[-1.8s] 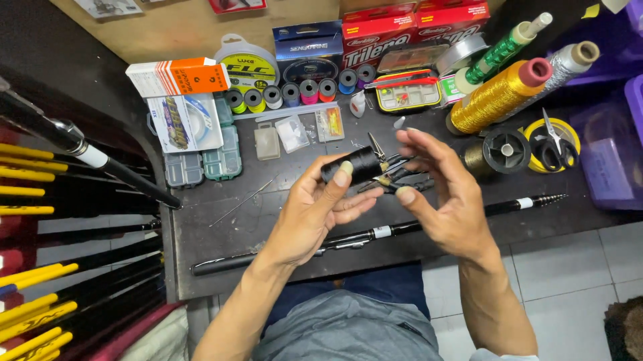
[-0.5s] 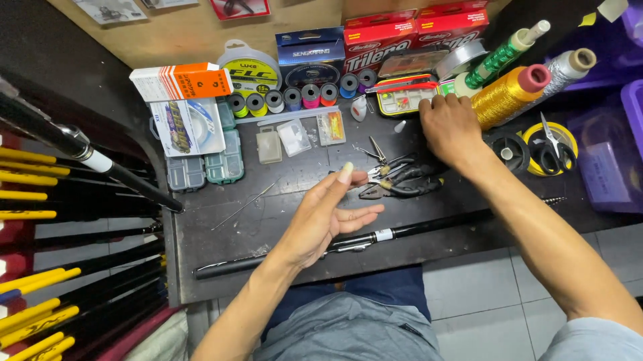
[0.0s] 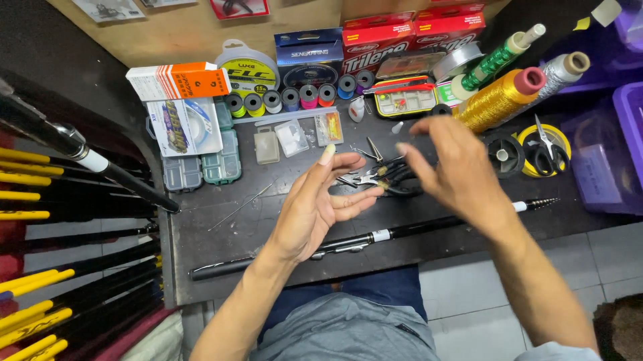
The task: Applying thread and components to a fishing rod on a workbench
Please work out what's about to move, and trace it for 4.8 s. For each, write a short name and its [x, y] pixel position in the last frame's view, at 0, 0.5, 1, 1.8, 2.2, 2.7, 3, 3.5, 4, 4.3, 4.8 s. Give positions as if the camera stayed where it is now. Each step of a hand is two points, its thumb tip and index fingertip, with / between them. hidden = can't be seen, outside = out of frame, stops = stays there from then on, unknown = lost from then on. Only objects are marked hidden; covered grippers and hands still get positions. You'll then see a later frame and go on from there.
left hand: [327, 155]/[361, 157] [279, 160]/[307, 152] [356, 221]/[362, 220] [299, 238]/[308, 239] [105, 293]/[115, 288] [208, 262]/[219, 260] [350, 250]/[345, 258] [360, 261]/[362, 263] [359, 252]/[364, 248] [350, 247]/[354, 243] [350, 257]/[354, 252]
right hand: [407, 154]/[412, 132] [384, 209]/[371, 218] [354, 223]/[346, 227] [342, 291]/[334, 290] [450, 303]/[445, 309] [494, 294]/[496, 292] [442, 285]/[442, 265] [376, 253]/[371, 251] [364, 251]/[364, 252] [419, 232]/[377, 241] [369, 261]/[366, 230]

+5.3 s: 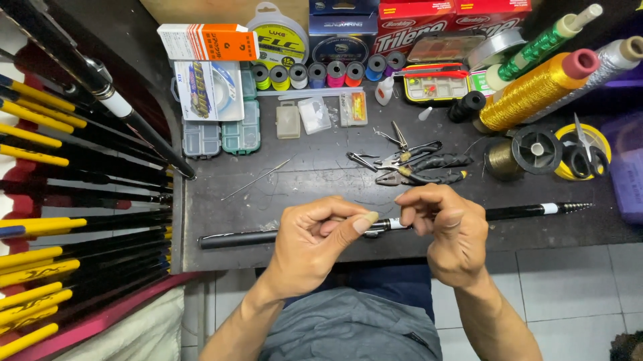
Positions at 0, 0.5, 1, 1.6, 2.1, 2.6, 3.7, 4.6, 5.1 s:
left hand: [369, 222]/[376, 217] [366, 222]/[370, 220] [369, 222]/[373, 219] [371, 219]/[374, 219] [362, 226]/[361, 230] [308, 233]/[306, 244] [381, 248]/[388, 258] [239, 233]/[243, 248] [200, 207]/[205, 223]
right hand: [459, 209]/[399, 204] [401, 231]/[402, 191] [387, 220]/[392, 186] [387, 217]/[396, 182] [439, 198]/[448, 177] [439, 244]/[429, 238] [473, 216]/[472, 226] [624, 254]/[616, 253] unknown

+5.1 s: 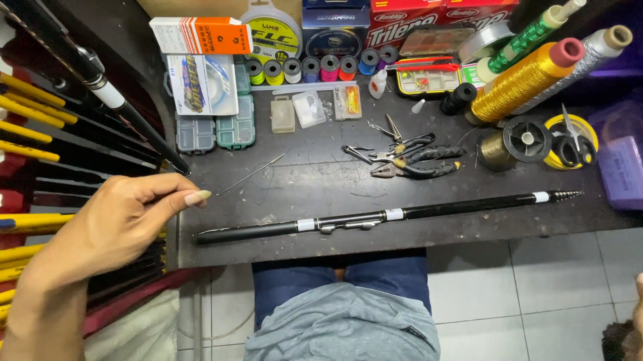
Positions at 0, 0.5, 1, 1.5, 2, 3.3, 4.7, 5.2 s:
left hand: [195, 195]/[199, 212] [233, 166]/[231, 191] [317, 161]/[307, 185] [348, 185]/[345, 205] [210, 280]/[222, 298] [300, 280]/[292, 246] [278, 238]/[280, 251] [259, 229]/[270, 238]

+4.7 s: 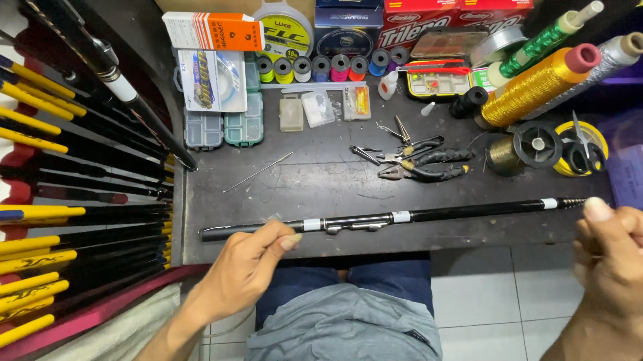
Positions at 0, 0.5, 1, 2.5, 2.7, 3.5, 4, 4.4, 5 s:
thin strand of black thread: hidden hidden hidden [378, 201] [400, 194] [409, 199] hidden hidden hidden
left hand: [291, 239]/[292, 253] [273, 230]/[283, 239] [269, 184]/[276, 200] [311, 230]/[312, 254] [327, 238]/[336, 253] [397, 222]/[410, 209] [357, 199]/[364, 214] [321, 210]/[323, 227] [346, 196]/[343, 222]

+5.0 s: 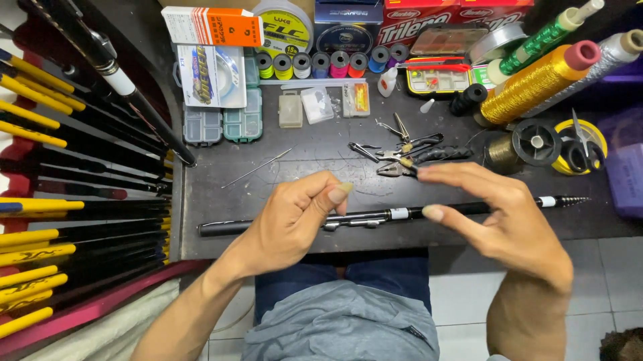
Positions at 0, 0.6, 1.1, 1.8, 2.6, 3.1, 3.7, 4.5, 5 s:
thin strand of black thread: hidden [367, 183] [370, 169] [405, 161] hidden hidden hidden hidden hidden
left hand: [340, 191]/[338, 217] [354, 170]/[356, 206] [347, 167]/[343, 200] [396, 178]/[409, 170] [261, 157]/[270, 181] [231, 124]/[239, 158] [355, 139]/[334, 178] [454, 192]/[412, 220] [388, 130]/[352, 167]
right hand: [427, 214]/[417, 181] [412, 160]/[404, 179] [413, 140]/[408, 159] [422, 140]/[416, 164] [458, 171]/[452, 184] [297, 238]/[301, 218] [409, 195]/[403, 184] [580, 166]/[578, 172] unknown

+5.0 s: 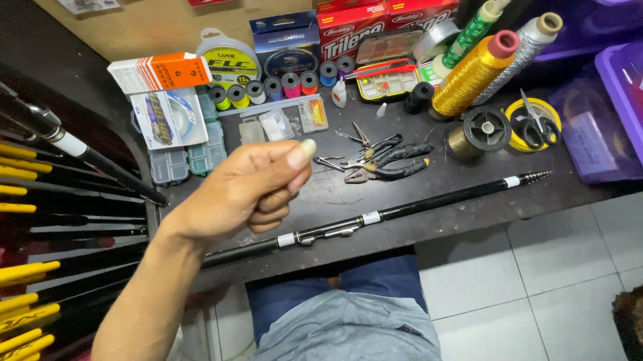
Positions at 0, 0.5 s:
left hand: [304, 153]/[281, 192] [265, 124]/[258, 167]

